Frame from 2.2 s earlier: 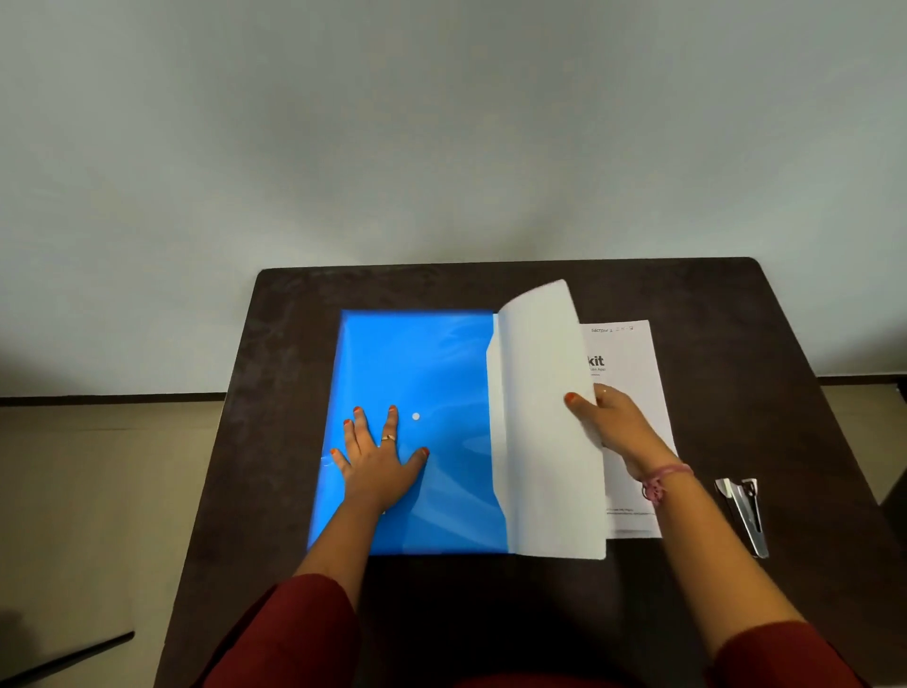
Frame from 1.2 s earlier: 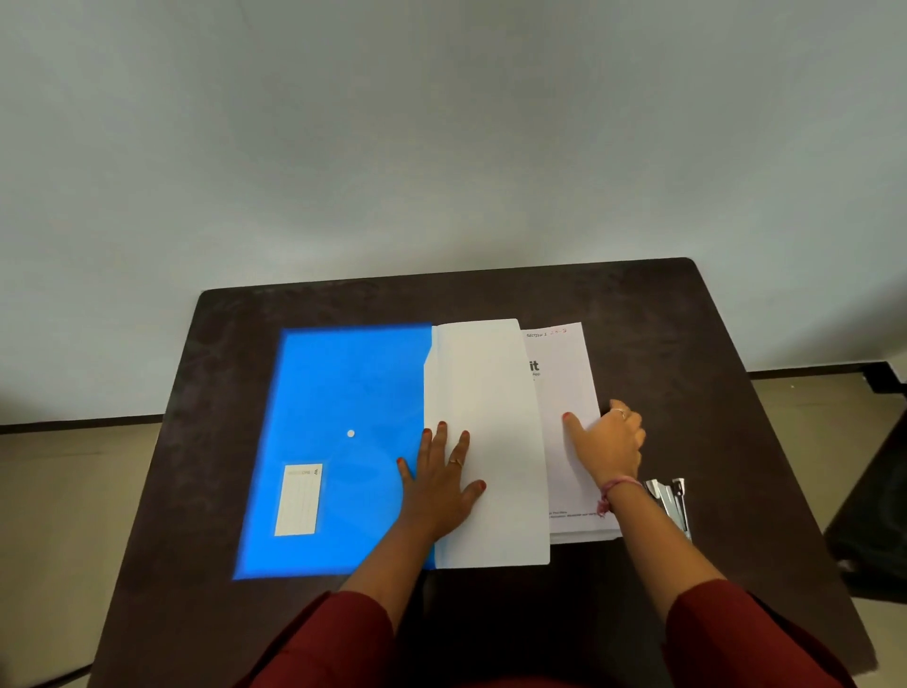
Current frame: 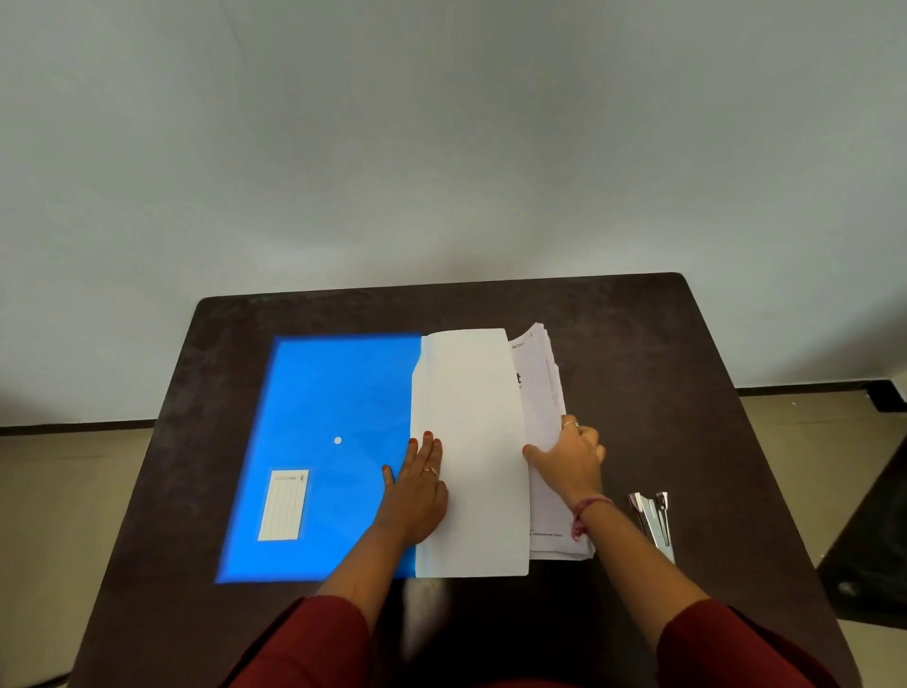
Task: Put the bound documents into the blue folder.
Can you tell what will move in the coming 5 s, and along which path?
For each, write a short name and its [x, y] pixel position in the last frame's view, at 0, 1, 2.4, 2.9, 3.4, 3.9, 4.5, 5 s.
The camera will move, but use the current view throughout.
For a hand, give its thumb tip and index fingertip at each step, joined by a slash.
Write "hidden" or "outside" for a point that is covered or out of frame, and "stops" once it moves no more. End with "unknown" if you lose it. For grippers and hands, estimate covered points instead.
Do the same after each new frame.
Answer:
white blinkit document: [540, 434] [544, 439] [549, 410] [549, 409] [554, 410] [553, 410] [556, 404] [523, 418]
left hand: [438, 477]/[435, 436] [457, 479]/[435, 435] [466, 473]/[440, 420] [490, 402]/[479, 381] [498, 409]/[481, 390] [503, 401]/[477, 394] [508, 383]/[503, 374] [476, 406]/[447, 387]
right hand: [527, 444]/[560, 424] [562, 439]/[576, 418] [597, 402]/[604, 392] [598, 389]/[619, 391] [598, 395]/[608, 396] [604, 392]/[613, 388] [603, 374]/[620, 373] [566, 421]/[575, 395]

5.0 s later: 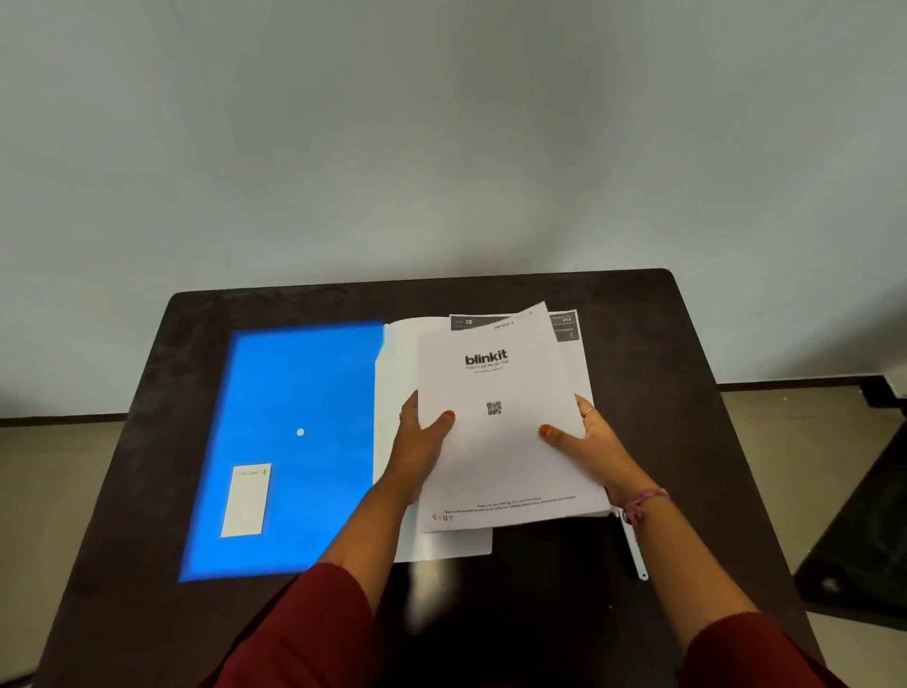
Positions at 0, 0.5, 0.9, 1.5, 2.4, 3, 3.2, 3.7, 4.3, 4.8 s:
white blinkit document: [500, 420] [494, 433] [481, 440] [447, 427] [376, 435] [348, 437] [349, 437] [381, 428] [300, 435] [283, 437]
left hand: [450, 409]/[422, 388] [422, 438]/[405, 425] [386, 462]/[295, 454] [357, 457]/[303, 450] [369, 473]/[307, 441] [357, 475]/[360, 419] [361, 469]/[358, 434] [363, 474]/[348, 429] [366, 471]/[353, 430] [362, 477]/[354, 428]
right hand: [541, 425]/[552, 397] [539, 440]/[549, 408] [526, 441]/[544, 402] [488, 420]/[498, 386] [413, 447]/[438, 415] [409, 440]/[417, 420] [410, 441]/[421, 419] [437, 430]/[446, 407] [364, 446]/[372, 429] [360, 449]/[357, 429]

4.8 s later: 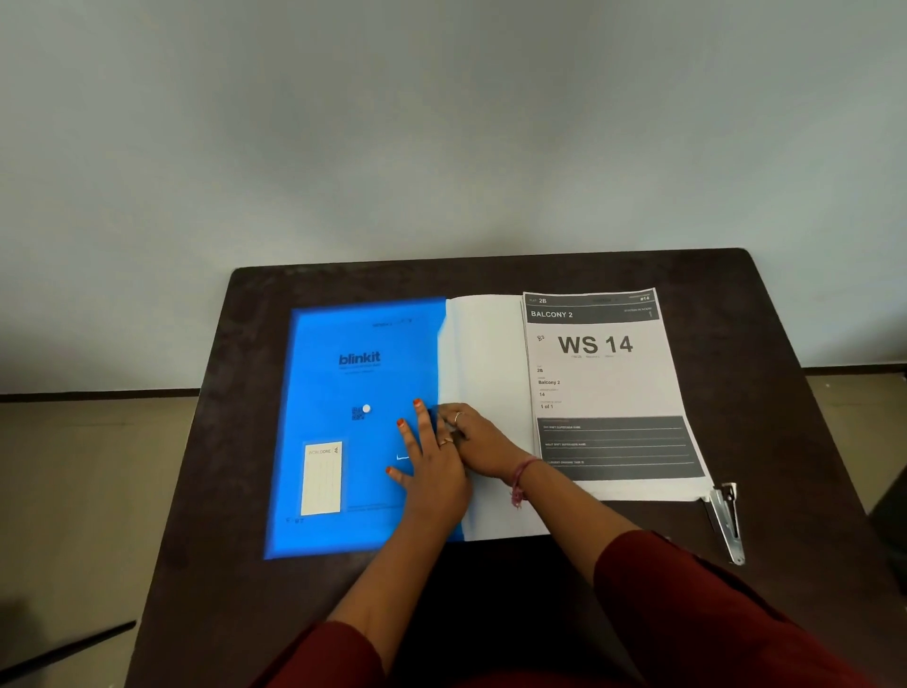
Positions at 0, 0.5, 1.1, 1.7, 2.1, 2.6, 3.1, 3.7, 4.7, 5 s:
WS 14 document: [607, 393] [607, 393] [608, 392] [617, 389] [621, 372] [566, 349] [533, 383] [560, 419] [541, 458] [509, 423]
left hand: [446, 458]/[435, 408] [469, 461]/[464, 423] [551, 383]/[535, 376] [564, 363]/[544, 362] [573, 358]/[563, 350] [491, 337]/[469, 309] [457, 376]/[429, 355] [452, 450]/[367, 436] [432, 443]/[384, 432] [438, 447]/[389, 430]
right hand: [443, 429]/[435, 409] [507, 427]/[496, 412] [656, 371]/[675, 366] [669, 364]/[671, 361] [670, 364]/[676, 358] [633, 361]/[627, 347] [602, 404]/[601, 377] [623, 433]/[617, 411] [613, 444]/[597, 421] [566, 411]/[555, 383]

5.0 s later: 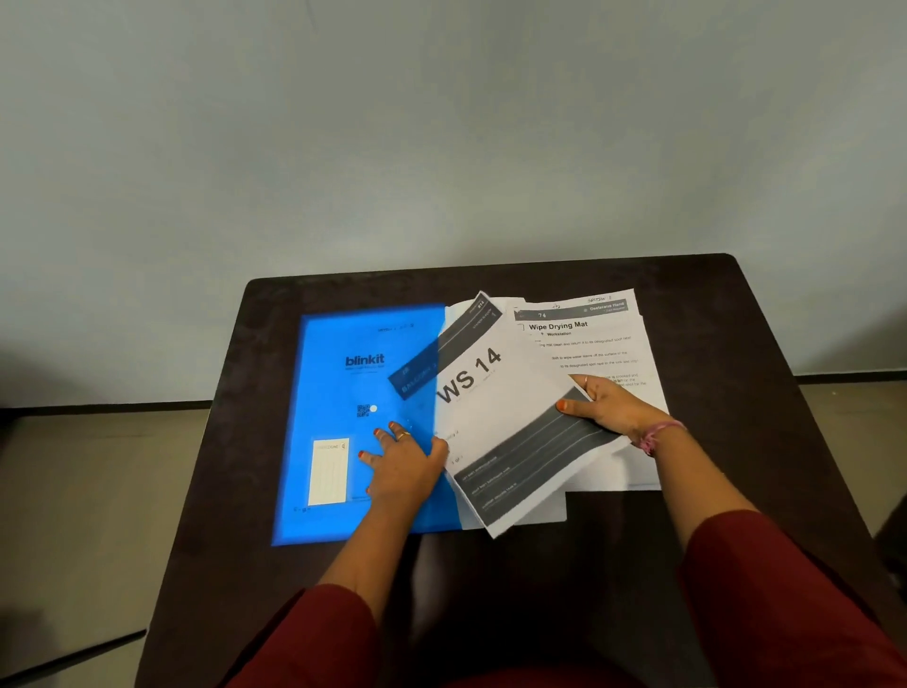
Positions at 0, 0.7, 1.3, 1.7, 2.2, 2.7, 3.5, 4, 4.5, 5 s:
WS 14 document: [503, 416] [470, 389] [399, 410] [362, 405] stops
Wipe Drying Mat document: [595, 369] [595, 369] [595, 369] [595, 369] [595, 369] [591, 394] [582, 398] [573, 380] [536, 383] [562, 433]
left hand: [436, 438]/[391, 424] [435, 451]/[430, 415] [449, 445]/[432, 403] [444, 443]/[432, 400] [455, 437]/[454, 407] [534, 415]/[517, 394] [547, 383]/[531, 379] [525, 371]/[524, 370] [474, 377]/[465, 376] [457, 452]/[372, 437]
right hand: [557, 402]/[547, 378] [516, 401]/[527, 363] [469, 419]/[472, 399] [432, 414]/[434, 398] [476, 414]/[465, 402] [648, 378]/[653, 368] [647, 379]/[651, 377] [641, 376]/[648, 364] [604, 385]/[595, 367] [619, 431]/[609, 417]

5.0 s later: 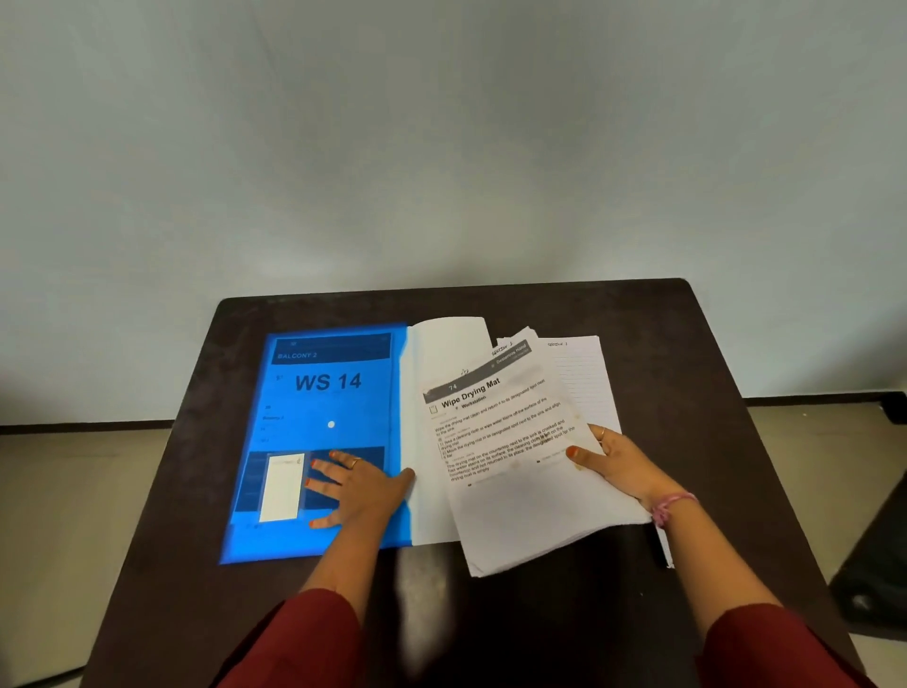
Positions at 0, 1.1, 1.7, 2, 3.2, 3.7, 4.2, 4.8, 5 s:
Wipe Drying Mat document: [522, 451] [507, 457] [492, 467] [464, 438] [396, 407] [344, 419] [337, 418] [318, 417] [319, 418]
left hand: [413, 469]/[329, 453] [382, 458]/[346, 451] [386, 458]/[350, 452] [399, 463]/[363, 447] [394, 468]/[375, 427] [395, 477]/[374, 426] [394, 467]/[374, 422] [396, 475]/[377, 422] [405, 477]/[399, 425]
right hand: [566, 447]/[558, 434] [552, 432]/[541, 422] [527, 435]/[515, 429] [503, 410]/[494, 402] [430, 416]/[443, 391] [377, 436]/[389, 407] [397, 436]/[404, 423] [385, 428]/[388, 412] [419, 429]/[409, 411]

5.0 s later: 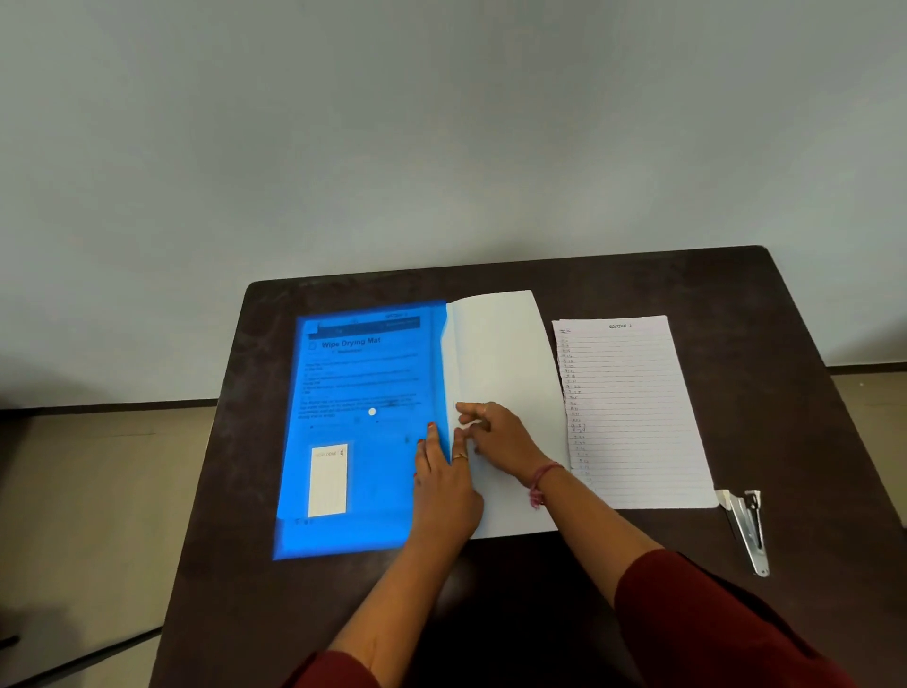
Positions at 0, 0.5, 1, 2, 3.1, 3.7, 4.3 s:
lined handwritten paper bundle: [631, 409] [631, 409] [651, 411] [663, 413] [666, 431] [579, 450] [563, 443]
left hand: [462, 478]/[452, 422] [551, 468]/[537, 435] [587, 446]/[562, 421] [592, 423]/[584, 407] [582, 427]/[576, 415] [510, 432]/[475, 415] [467, 457]/[389, 426]
right hand: [473, 426]/[460, 405] [631, 417]/[620, 405] [656, 416]/[686, 406] [667, 417]/[690, 408] [680, 382]/[675, 371] [595, 433]/[597, 405] [593, 449]/[593, 421]

